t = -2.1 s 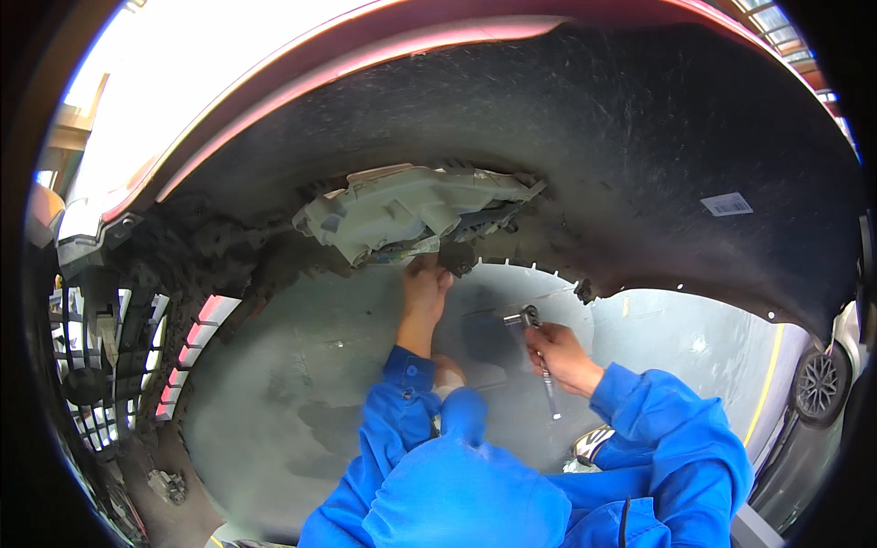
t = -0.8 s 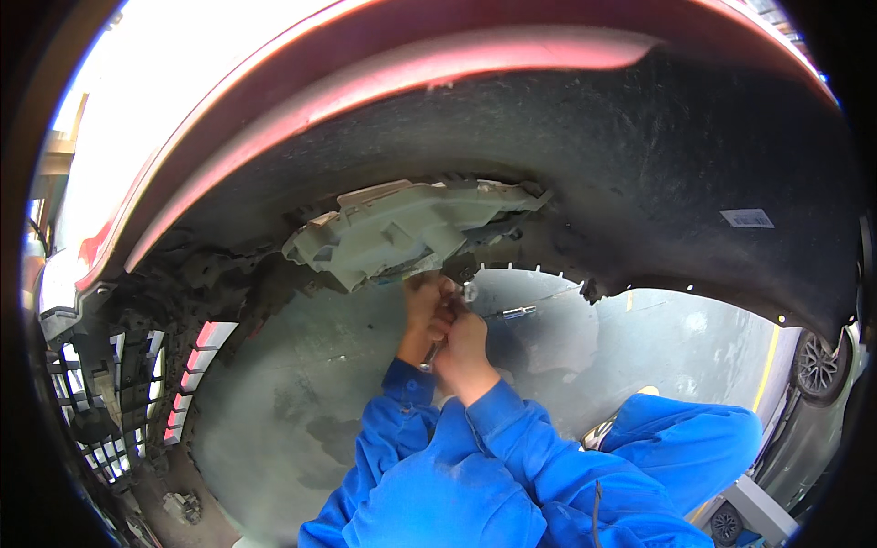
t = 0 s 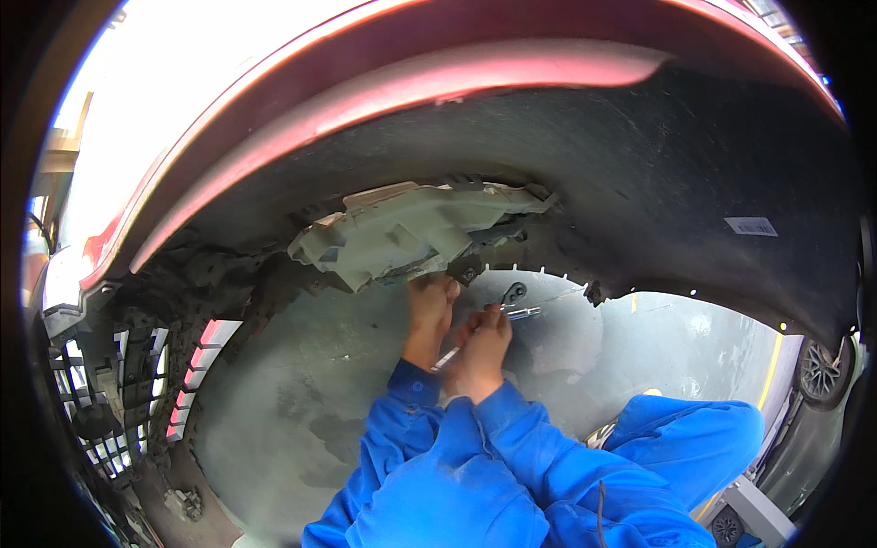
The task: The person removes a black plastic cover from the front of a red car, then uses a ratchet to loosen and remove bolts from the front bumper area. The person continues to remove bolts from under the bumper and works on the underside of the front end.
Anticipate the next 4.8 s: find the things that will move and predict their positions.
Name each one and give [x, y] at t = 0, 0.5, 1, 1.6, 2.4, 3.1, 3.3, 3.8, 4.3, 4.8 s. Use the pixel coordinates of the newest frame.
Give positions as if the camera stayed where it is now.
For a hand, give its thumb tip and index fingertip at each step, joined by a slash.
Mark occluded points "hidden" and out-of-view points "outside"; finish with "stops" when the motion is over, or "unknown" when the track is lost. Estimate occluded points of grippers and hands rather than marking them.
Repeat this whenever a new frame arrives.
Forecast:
chrome ratchet wrench: [478, 327] [490, 288] [476, 294] [528, 333] [594, 334] [581, 346] [569, 368] [582, 321] [540, 357] [540, 357]
left hand: [438, 254]/[435, 281] [443, 258]/[440, 273] [443, 256]/[436, 282] [440, 258]/[435, 275] [438, 255]/[433, 278] [437, 256]/[433, 278] [437, 254]/[433, 278] [432, 275]/[448, 280] [422, 303]/[462, 298] [407, 335]/[397, 328]
right hand: [492, 300]/[480, 309] [478, 280]/[475, 294] [471, 266]/[469, 272] [526, 338]/[529, 334] [604, 346]/[598, 331] [602, 351]/[595, 321] [585, 375]/[572, 350] [590, 328]/[585, 315] [457, 344]/[450, 325] [407, 306]/[403, 301]

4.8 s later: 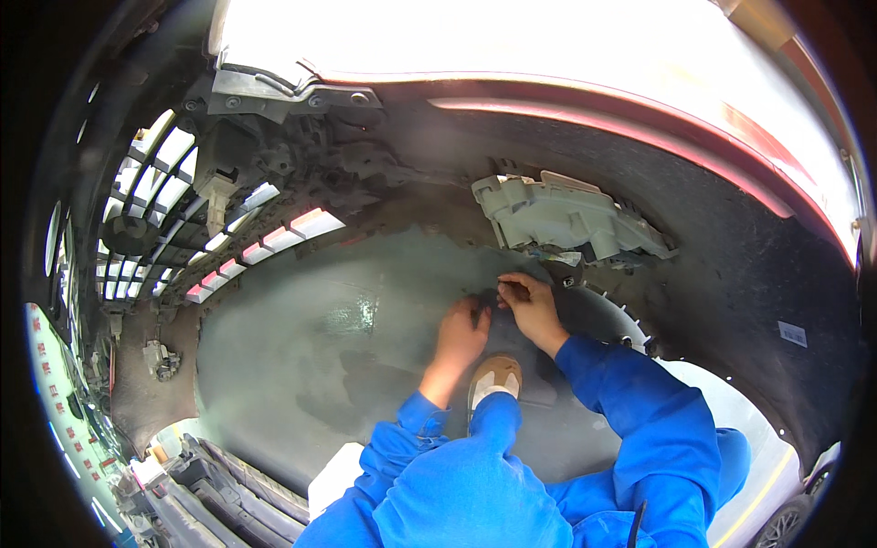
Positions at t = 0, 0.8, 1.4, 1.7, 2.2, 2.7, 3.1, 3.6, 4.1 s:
left hand: [486, 311]/[477, 303] [462, 243]/[460, 243] [463, 243]/[464, 245] [461, 242]/[463, 242] [458, 242]/[459, 245] [459, 244]/[460, 244] [460, 245]/[460, 246] [454, 233]/[457, 243] [458, 231]/[458, 237]
right hand: [501, 286]/[498, 281] [486, 265]/[486, 262] [486, 259]/[487, 258] [488, 259]/[492, 256] [476, 260]/[483, 257] [476, 262]/[483, 258] [477, 256]/[482, 256] [478, 251]/[479, 254] [473, 245]/[474, 251]

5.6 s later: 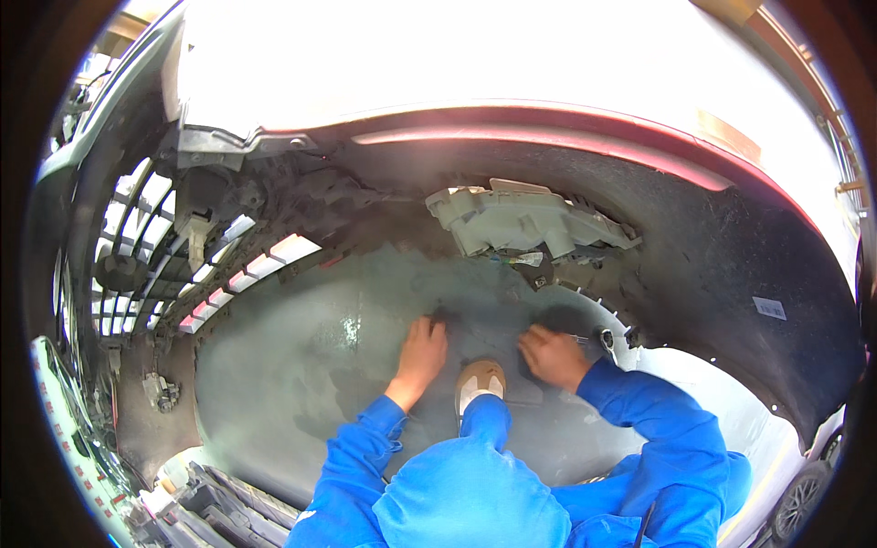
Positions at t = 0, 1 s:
chrome ratchet wrench: [611, 351] [629, 338]
left hand: [444, 336]/[439, 321] [483, 334]/[492, 341]
right hand: [523, 352]/[525, 346] [596, 351]/[595, 342]

